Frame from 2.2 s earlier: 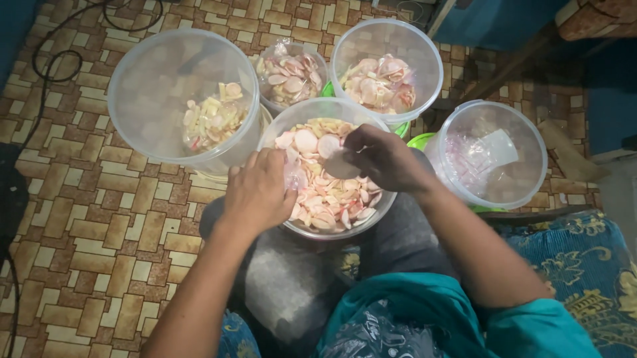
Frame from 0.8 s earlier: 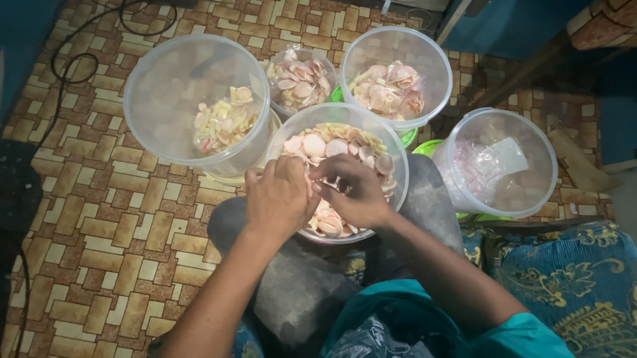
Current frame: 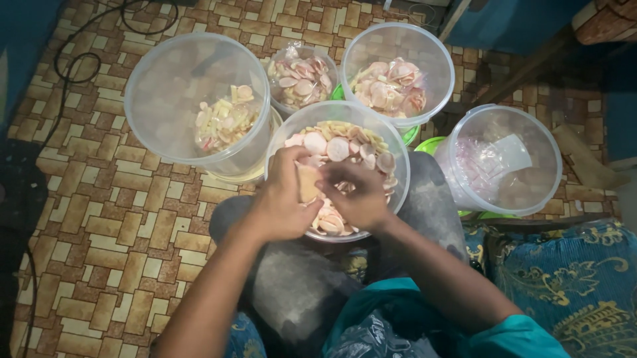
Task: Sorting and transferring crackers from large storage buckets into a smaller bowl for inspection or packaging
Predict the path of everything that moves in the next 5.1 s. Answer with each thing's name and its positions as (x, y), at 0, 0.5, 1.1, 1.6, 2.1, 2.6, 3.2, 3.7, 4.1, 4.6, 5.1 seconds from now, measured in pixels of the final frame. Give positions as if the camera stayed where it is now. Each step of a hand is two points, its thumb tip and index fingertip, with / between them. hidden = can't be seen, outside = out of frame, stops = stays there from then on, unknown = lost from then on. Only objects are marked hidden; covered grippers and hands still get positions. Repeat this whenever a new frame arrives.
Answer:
small clear zip bag: (310, 180) (306, 186) (299, 168) (277, 161) (272, 160) (264, 155) (266, 155) (270, 156) (275, 160) stops
round tan cracker: (309, 184) (302, 190) (292, 171) (268, 165) (265, 163) (258, 159) (257, 158) (260, 161) (265, 164) (268, 163) (264, 167)
pale pink cracker: (315, 143) (315, 143) (315, 143) (315, 143) (315, 143) (296, 143) (305, 137) (316, 128) (309, 131) (303, 137) (280, 152)
left hand: (318, 203)/(307, 154) (300, 165)/(302, 164) (301, 175)/(288, 147) (267, 161)/(267, 141) (261, 153)/(260, 139) (255, 150)/(255, 136) (262, 157)/(252, 128) (264, 162)/(263, 134) (270, 165)/(272, 139) (272, 164)/(276, 140) (291, 171)/(279, 139)
right hand: (320, 183)/(319, 173) (318, 193)/(319, 182) (361, 140)/(354, 127) (362, 177)/(363, 170) (329, 163)/(327, 144) (301, 154)/(297, 136) (310, 148)/(295, 138) (330, 128)/(336, 111) (324, 134)/(329, 118) (315, 139)/(325, 130) (297, 156)/(298, 136)

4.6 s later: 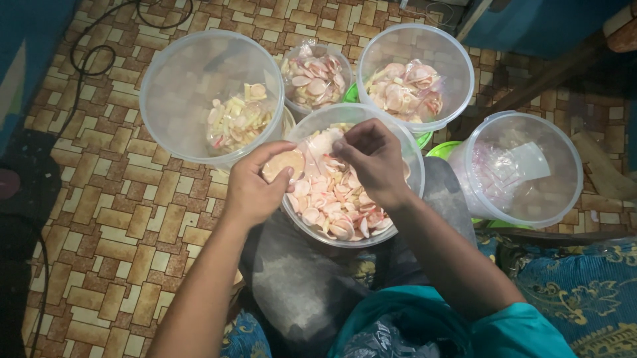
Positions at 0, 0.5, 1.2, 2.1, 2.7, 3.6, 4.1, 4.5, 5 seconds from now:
small clear zip bag: (296, 161) (295, 161) (299, 162) (299, 164) (303, 159) (297, 164) (298, 171) (270, 157) (272, 160)
pale pink cracker: (323, 143) (300, 158) (300, 163) (298, 165) (301, 160) (295, 165) (286, 173) (251, 160) (253, 163)
left hand: (287, 167)/(293, 143) (307, 174)/(296, 142) (301, 181)/(305, 142) (301, 177)/(297, 141) (298, 177)/(300, 141) (301, 163)/(284, 138) (312, 165)/(303, 158) (280, 145)/(260, 139) (279, 147)/(263, 143)
right hand: (332, 143)/(342, 134) (313, 160)/(315, 140) (314, 167)/(321, 148) (323, 160)/(321, 153) (319, 153)/(321, 152) (323, 161)/(320, 159) (315, 168)/(318, 173) (326, 192)/(318, 196) (346, 193)/(333, 184)

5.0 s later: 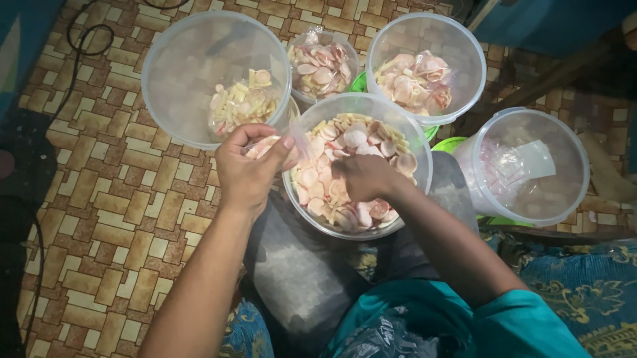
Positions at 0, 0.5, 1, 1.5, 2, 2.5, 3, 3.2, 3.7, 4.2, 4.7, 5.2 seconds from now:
small clear zip bag: (280, 147) (280, 147) (291, 153) (292, 155) (296, 155) (298, 155) (293, 152) (293, 150) (297, 155) (306, 161) stops
pale pink cracker: (263, 148) (264, 148) (275, 152) (277, 154) (279, 156) (278, 156) (279, 153) (279, 152) (283, 154) hidden hidden hidden
left hand: (288, 133)/(271, 129) (282, 132)/(269, 129) (290, 137)/(276, 128) (298, 142)/(282, 130) (305, 147)/(288, 133) (304, 142)/(289, 134) (300, 136)/(280, 128) (301, 137)/(281, 130) (302, 137)/(287, 128) (308, 141)/(302, 137) (310, 142)/(302, 138) (313, 146)/(306, 140)
right hand: (350, 185)/(337, 175) (348, 178)/(347, 173) (340, 145)/(337, 136) (341, 143)/(336, 135) (338, 144)/(332, 139) (333, 149)/(327, 144) (320, 147)/(317, 140) (321, 144)/(320, 140) (316, 157)/(319, 149) (318, 161)/(320, 150) (322, 162)/(322, 154) (319, 157)/(322, 152)

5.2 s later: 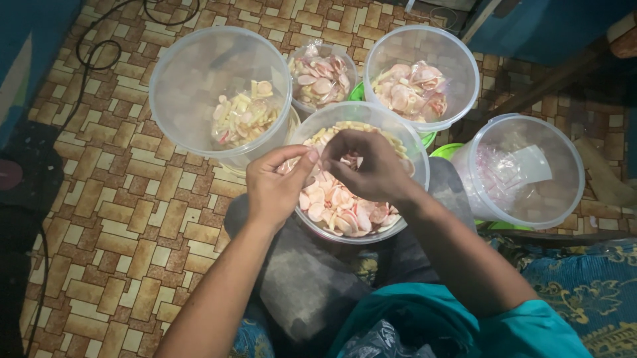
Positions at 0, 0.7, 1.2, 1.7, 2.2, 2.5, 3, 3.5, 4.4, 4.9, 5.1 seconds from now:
small clear zip bag: (309, 168) (311, 172) (311, 170) (317, 176) (324, 181) (338, 194) (362, 259) (360, 264) (363, 246) stops
round tan cracker: hidden (307, 180) (308, 177) (315, 182) (320, 188) (335, 199) (359, 265) (359, 269) hidden hidden hidden
left hand: (313, 152)/(307, 147) (306, 147)/(302, 147) (309, 147)/(306, 143) (314, 155)/(314, 155) (320, 155)/(318, 151) (343, 174)/(337, 164) (364, 228)/(363, 225) (360, 234)/(360, 230) (364, 245)/(368, 239) (355, 241)/(357, 241) (358, 246)/(355, 242)
right hand: (319, 162)/(322, 157) (315, 189)/(324, 160) (322, 173)/(323, 161) (324, 187)/(324, 170) (341, 184)/(335, 169) (356, 205)/(355, 177) (379, 253)/(376, 250) (377, 258)/(378, 258) (373, 238)/(371, 221) (370, 241)/(366, 229) (367, 235)/(369, 230)

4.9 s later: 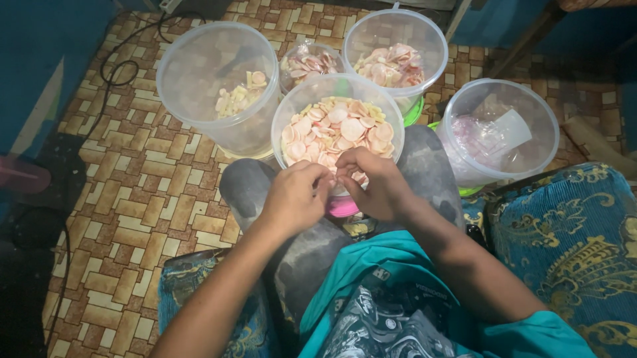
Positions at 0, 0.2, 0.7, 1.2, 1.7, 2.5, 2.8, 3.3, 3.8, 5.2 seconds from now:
small clear zip bag: (333, 183) (336, 184) (336, 186) (339, 187) (336, 183) (337, 188) (330, 190) (334, 185) (375, 101) hidden
left hand: (328, 180)/(331, 182) (332, 185)/(330, 183) (330, 188)/(327, 187) (331, 187)/(324, 190) (329, 197)/(330, 179) (327, 195)/(327, 175) (328, 195)/(326, 174) (324, 193)/(322, 172) (308, 166)/(299, 139) (474, 148)/(479, 149)
right hand: (343, 181)/(336, 166) (341, 177)/(340, 169) (338, 181)/(341, 183) (341, 184)/(349, 188) (347, 175)/(357, 175) (347, 187)/(351, 195) (336, 199)/(340, 192) (340, 185)/(349, 187) (391, 87)/(385, 99) (534, 101)/(530, 101)

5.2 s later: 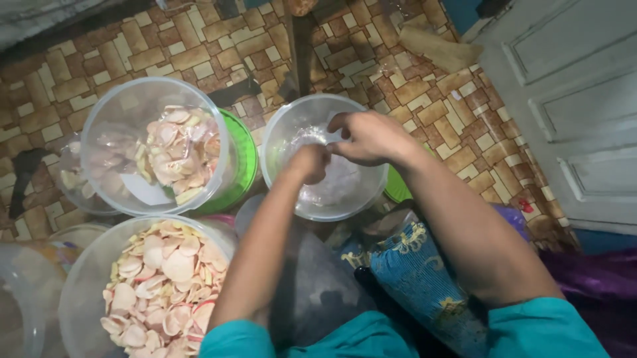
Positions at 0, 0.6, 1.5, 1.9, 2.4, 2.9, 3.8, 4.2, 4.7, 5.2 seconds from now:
small clear zip bag: (328, 145) (309, 150) outside outside outside outside outside outside outside outside
round cream cracker: hidden hidden hidden hidden hidden hidden hidden hidden (132, 315) outside
left hand: (322, 163)/(328, 158) (281, 162)/(277, 149) outside outside outside outside outside outside outside outside
right hand: (328, 147)/(328, 133) (333, 138)/(325, 130) (139, 347)/(140, 340) (136, 351)/(135, 351) outside outside (185, 288)/(158, 277) (184, 294)/(168, 286) (135, 310)/(128, 304) outside

